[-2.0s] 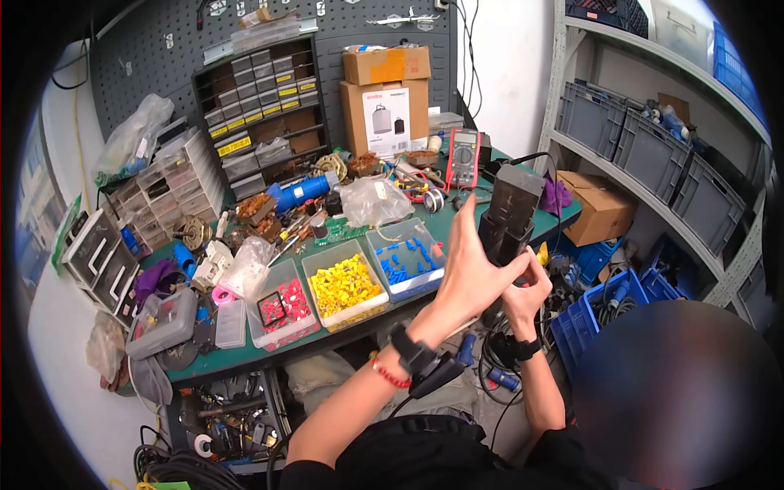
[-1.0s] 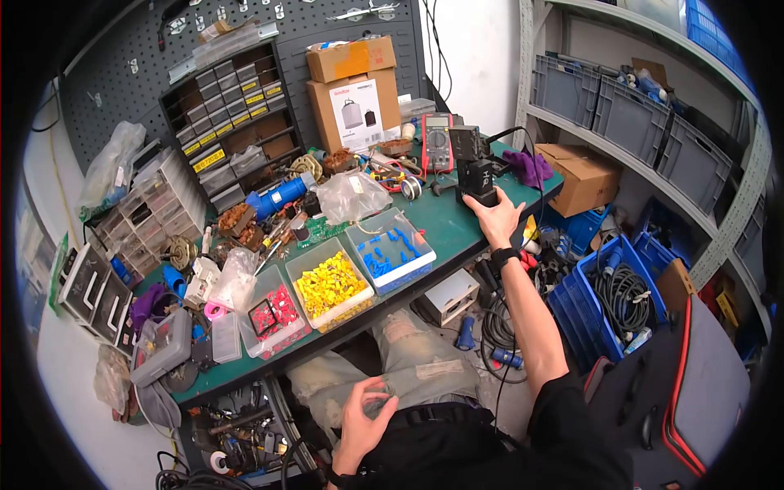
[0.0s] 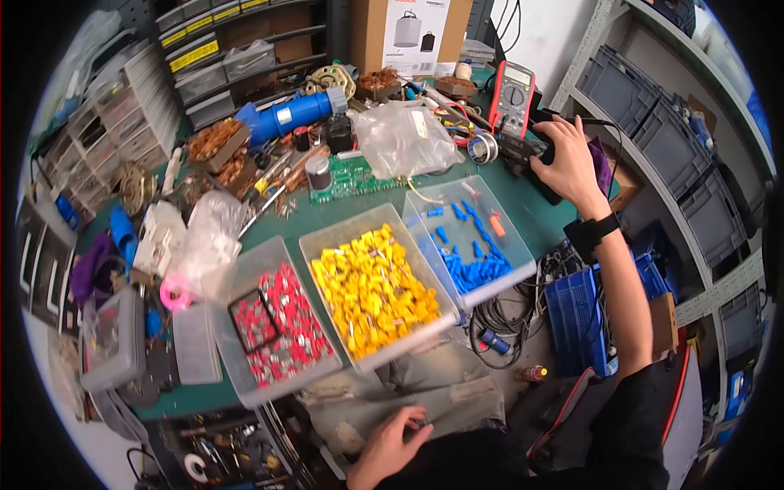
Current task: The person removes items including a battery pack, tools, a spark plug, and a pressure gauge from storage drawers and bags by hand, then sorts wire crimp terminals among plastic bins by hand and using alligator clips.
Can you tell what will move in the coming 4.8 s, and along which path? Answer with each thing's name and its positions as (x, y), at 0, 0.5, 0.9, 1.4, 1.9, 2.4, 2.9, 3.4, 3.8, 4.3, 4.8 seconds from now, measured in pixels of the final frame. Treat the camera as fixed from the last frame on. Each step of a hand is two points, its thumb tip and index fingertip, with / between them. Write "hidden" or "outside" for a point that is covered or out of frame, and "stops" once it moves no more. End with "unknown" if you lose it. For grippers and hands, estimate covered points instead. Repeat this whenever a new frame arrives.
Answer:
black battery pack with charger base: (534, 159) (515, 150) (513, 145) (529, 141) (566, 149) (564, 154) hidden hidden hidden hidden hidden
left hand: (430, 428)/(423, 413) (394, 402)/(392, 397) (383, 394)/(382, 389) (389, 386)/(388, 382) (403, 394)/(403, 392) (402, 401)/(402, 398) (391, 387)/(384, 383) (376, 388)/(366, 363) (310, 430)/(311, 406) (123, 284)/(122, 269) (82, 216)/(79, 210)
right hand: (540, 154)/(543, 126) (525, 157)/(520, 132) (522, 153)/(523, 135) (519, 119)/(530, 111) (597, 131)/(602, 120) (588, 146)/(599, 134) (499, 192)/(504, 154) (496, 180)/(484, 159) (514, 164)/(498, 161) (517, 172)/(505, 165) (521, 170)/(508, 159)

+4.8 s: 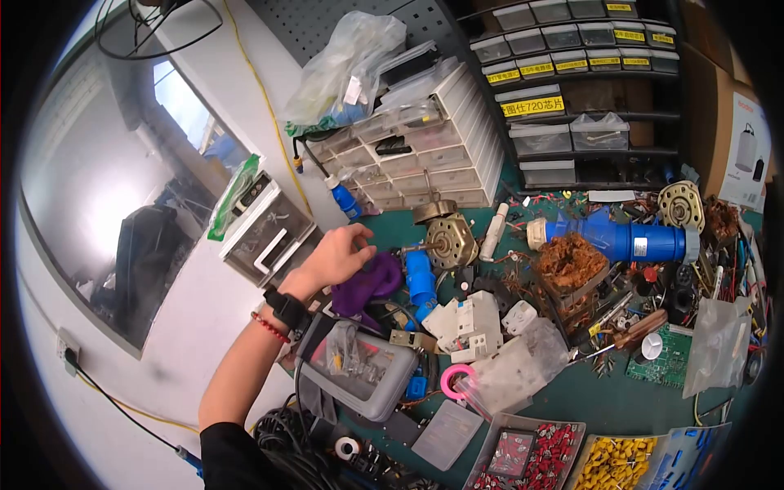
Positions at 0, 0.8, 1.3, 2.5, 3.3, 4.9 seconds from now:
clear drawer with red-striped bag: (402, 165) (402, 165) (402, 165) (393, 180) (394, 180) (400, 164)
left hand: (370, 250)/(366, 236) (367, 170)/(375, 176) (369, 172)/(375, 176) (381, 194)/(387, 197) (383, 189)/(390, 190) (417, 163)/(422, 173)

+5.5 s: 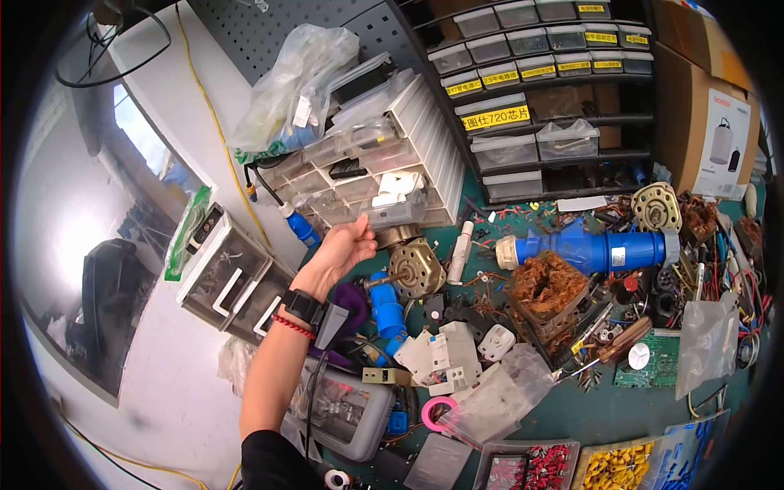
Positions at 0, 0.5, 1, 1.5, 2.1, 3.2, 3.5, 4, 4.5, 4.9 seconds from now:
clear drawer with brush and tubes: (397, 205) (400, 201) (400, 201) (400, 201) (400, 201) (405, 199) (406, 198) (395, 224) (380, 263) (459, 396)
narrow white plastic tube: (387, 200) (387, 200) (391, 194) (382, 181) (362, 175) hidden hidden hidden (353, 305) (408, 452)
wide white plastic tube: hidden hidden hidden hidden hidden hidden hidden (387, 222) (380, 269) (452, 435)
small zip bag of metal parts: hidden hidden hidden hidden hidden hidden hidden hidden (392, 222) (480, 343)
left hand: (363, 214)/(369, 230) (380, 196)/(382, 187) (380, 205)/(383, 187) (380, 192)/(372, 181) (351, 164)/(373, 174) (400, 208)/(394, 202) (404, 223)/(393, 208) (379, 276)/(371, 249) (355, 343)/(353, 324) outside/(413, 487)

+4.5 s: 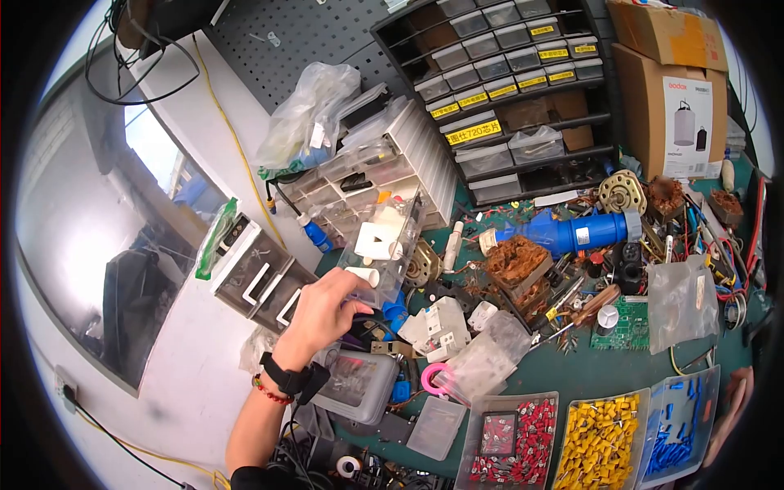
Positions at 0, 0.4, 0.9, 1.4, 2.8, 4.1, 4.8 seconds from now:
clear drawer with brush and tubes: (382, 247) (445, 347) (517, 431) (522, 434) (535, 430) stops
narrow white plastic tube: (363, 277) (404, 386) (460, 460) (463, 461) (472, 464) stops
wide white plastic tube: (382, 249) (438, 368) (495, 461) (493, 464) (502, 476) outside outside
small zip bag of metal parts: (391, 218) (460, 303) (553, 400) (558, 400) (554, 406) stops
left hand: (364, 307)/(362, 290) (396, 427)/(408, 415) outside outside (475, 486)/(484, 454) outside/(516, 463) outside

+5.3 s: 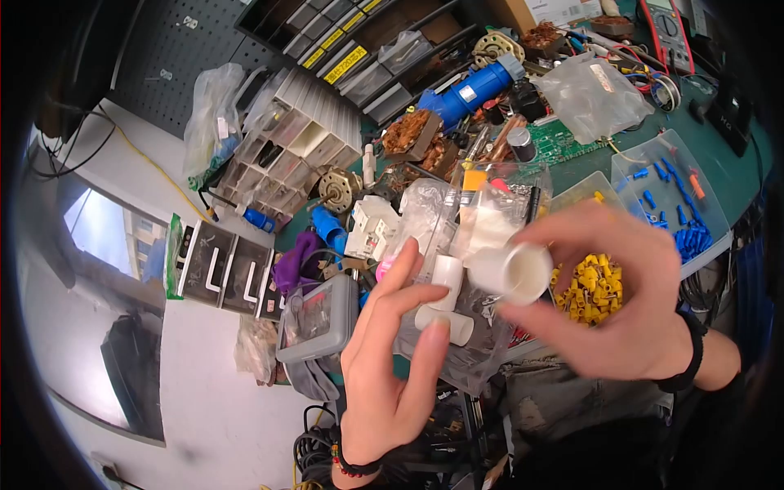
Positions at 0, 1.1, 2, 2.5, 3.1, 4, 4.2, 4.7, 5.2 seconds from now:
wide white plastic tube: (511, 272) (604, 203) (602, 209) (597, 208) (477, 308) (472, 323) stops
small zip bag of metal parts: (495, 220) (414, 206) (398, 175) (447, 213) (468, 211) (490, 271) (498, 277) stops
silver metal chain: hidden (503, 178) (503, 178) (503, 178) (503, 178) (503, 178) (503, 178) (495, 213) (485, 202)
left hand: (439, 325)/(431, 286) (389, 243)/(395, 234) (385, 171)/(375, 180) (427, 216)/(407, 218) (425, 225)/(419, 225) (444, 281)/(468, 249) (449, 280)/(470, 237) (446, 262)/(460, 221) (445, 266)/(462, 221)
right hand: (518, 308)/(529, 244) (599, 190)/(604, 154) (595, 195)/(603, 163) (594, 190)/(605, 154) (479, 332)/(481, 311) (524, 228)/(496, 194) (529, 218)/(503, 192) (518, 235)/(497, 199) (521, 216)/(511, 203)

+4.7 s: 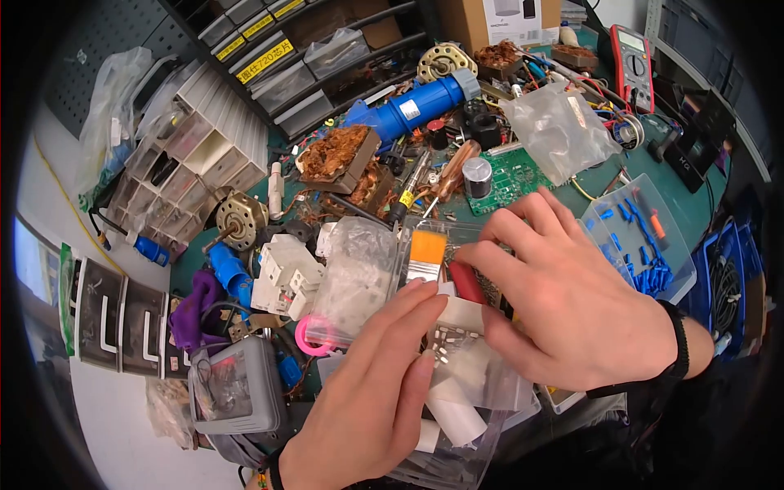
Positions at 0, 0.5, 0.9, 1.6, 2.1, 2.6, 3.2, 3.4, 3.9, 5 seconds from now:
silver metal chain: (492, 289) (477, 274) (455, 264) (445, 263) (474, 232) (446, 257) (505, 162) (535, 182) (534, 169) (501, 152)
left hand: (425, 359)/(446, 304) (423, 362)/(443, 300) (422, 363)/(445, 301) (423, 362)/(449, 315) (426, 369)/(449, 320) (433, 356)/(416, 282) (374, 334)/(378, 328) (357, 313)/(353, 313) (278, 255)/(280, 257) (152, 221)/(242, 286)
right hand: (514, 312)/(486, 266) (519, 288)/(506, 272) (511, 316)/(496, 277) (486, 284)/(505, 277) (478, 190)/(496, 189) (551, 203)/(512, 193) (704, 60)/(606, 48) (728, 89)/(639, 37) unknown

